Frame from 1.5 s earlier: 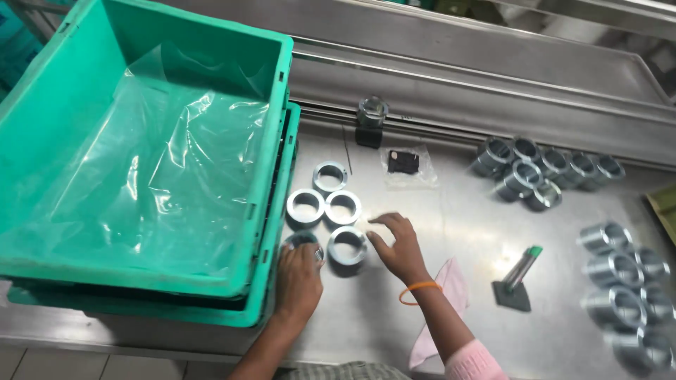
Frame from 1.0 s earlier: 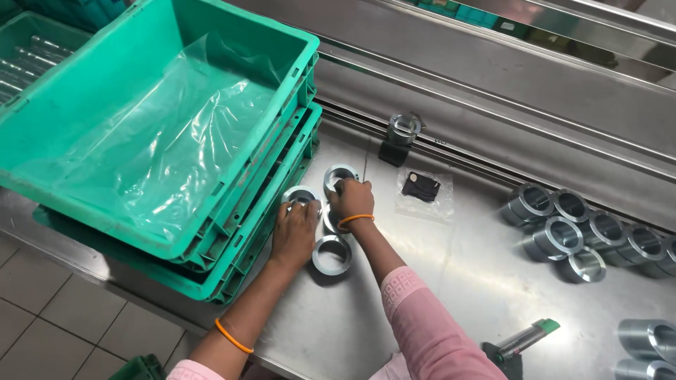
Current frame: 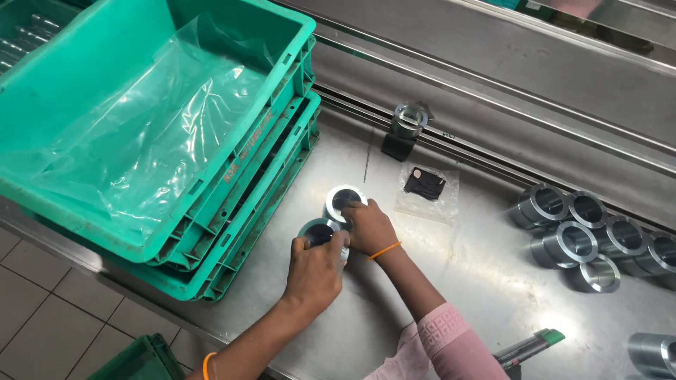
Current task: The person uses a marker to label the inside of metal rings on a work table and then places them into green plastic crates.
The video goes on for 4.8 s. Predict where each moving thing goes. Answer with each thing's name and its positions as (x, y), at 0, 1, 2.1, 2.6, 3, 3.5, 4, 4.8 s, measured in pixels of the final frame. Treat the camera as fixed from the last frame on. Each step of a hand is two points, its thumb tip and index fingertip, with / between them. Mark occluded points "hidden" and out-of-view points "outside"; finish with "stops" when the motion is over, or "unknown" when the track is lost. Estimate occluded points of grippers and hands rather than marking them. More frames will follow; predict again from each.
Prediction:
stacked pair of metal rings: (321, 241) (176, 240) (162, 221) (162, 221) hidden hidden hidden hidden
stacked pair of metal rings: (345, 206) (176, 137) (191, 176) (191, 176) hidden hidden hidden hidden
metal ring: (323, 255) (323, 255) (329, 249) (122, 175) hidden hidden hidden hidden
cluster of six metal rings: (655, 355) (655, 355) (655, 355) (655, 355) (655, 355) (655, 355) outside outside
left hand: (344, 261)/(345, 242) (198, 229)/(180, 205) (330, 269)/(330, 261) (144, 187)/(113, 183) unknown
right hand: (344, 233)/(343, 217) (190, 161)/(194, 136) unknown

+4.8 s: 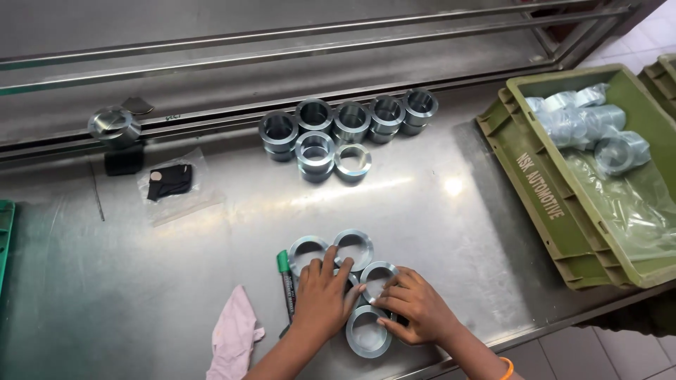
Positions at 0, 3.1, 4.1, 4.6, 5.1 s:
left hand: (364, 289)/(351, 262) outside outside outside outside

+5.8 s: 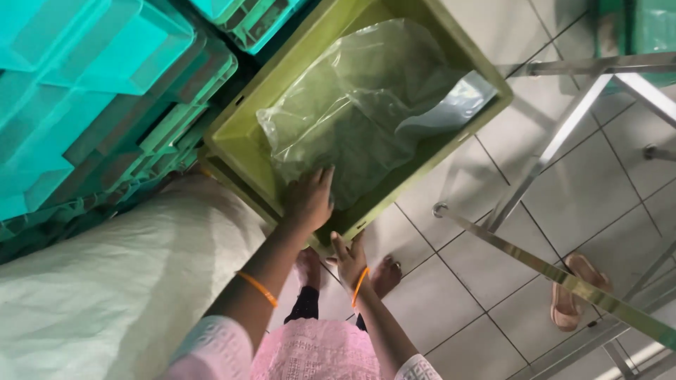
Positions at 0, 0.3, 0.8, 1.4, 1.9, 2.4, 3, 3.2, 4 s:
olive green plastic crate: (354, 116) (350, 118) (330, 132) (321, 143) (314, 128) stops
clear plastic liner: (359, 114) (358, 119) (337, 140) (333, 147) (327, 144) (341, 125) (352, 123) (349, 127) (347, 131)
left hand: (330, 198)/(330, 166) (327, 211)/(324, 213) (307, 234)/(300, 208) (294, 207)/(286, 174) (251, 207)/(251, 175) (276, 209)/(266, 177) (279, 208)/(259, 169) (283, 202)/(259, 169) (268, 200)/(270, 179)
right hand: (332, 235)/(351, 219) (325, 236)/(330, 225) (289, 272)/(306, 251) (335, 267)/(343, 266) (395, 152)/(406, 156) (336, 126)/(345, 80) (322, 148)/(318, 142) (320, 150)/(318, 147) (359, 157)/(363, 152)

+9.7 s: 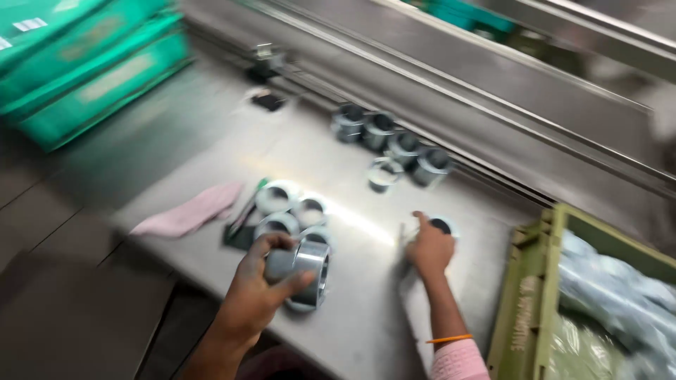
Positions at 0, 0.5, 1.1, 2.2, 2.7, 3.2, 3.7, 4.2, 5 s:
stack of metal rings: (297, 272) outside outside outside outside stops
stack of metal rings: (435, 233) outside outside outside outside stops
stack of metal rings: (402, 149) (402, 149) (402, 149) (402, 149) (402, 149) (402, 149) (402, 149) (389, 168) outside
stack of metal rings: (431, 166) (431, 166) (431, 166) (431, 166) (431, 166) (431, 166) (408, 189) (419, 205) outside
left hand: (308, 278)/(294, 248) outside outside outside outside unknown
right hand: (412, 239)/(415, 214) (287, 310)/(281, 278) outside outside outside (251, 351)/(247, 337) (401, 196)/(419, 166) (400, 214)/(420, 182) (219, 347)/(217, 309)

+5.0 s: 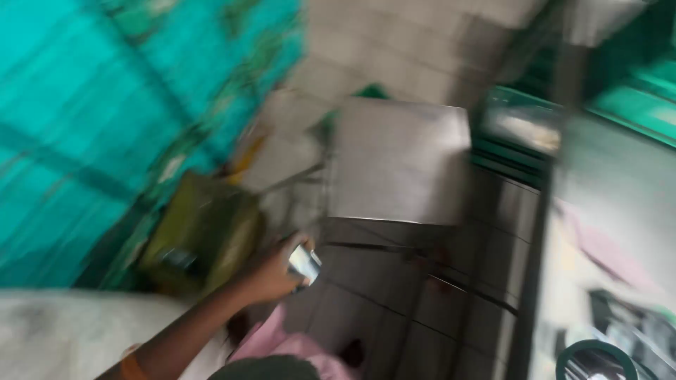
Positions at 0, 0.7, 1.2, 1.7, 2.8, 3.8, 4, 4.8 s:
stack of metal rings: (303, 265) (198, 286) (191, 276) (189, 270) stops
stack of metal rings: outside (161, 266) (170, 258) (176, 244) hidden hidden hidden hidden
stack of metal rings: outside outside outside outside outside outside outside (291, 277)
stack of metal rings: outside outside outside outside outside outside outside (430, 254)
left hand: (310, 284)/(311, 252) (207, 283)/(201, 271) (191, 280)/(187, 273) (192, 284)/(184, 269) (367, 283)/(372, 271) outside outside (302, 284)/(295, 250)
right hand: (481, 320)/(509, 304) (169, 271)/(193, 258) (185, 261)/(203, 250) (183, 247)/(193, 235) (478, 294)/(496, 277) outside outside (432, 271)/(451, 225)

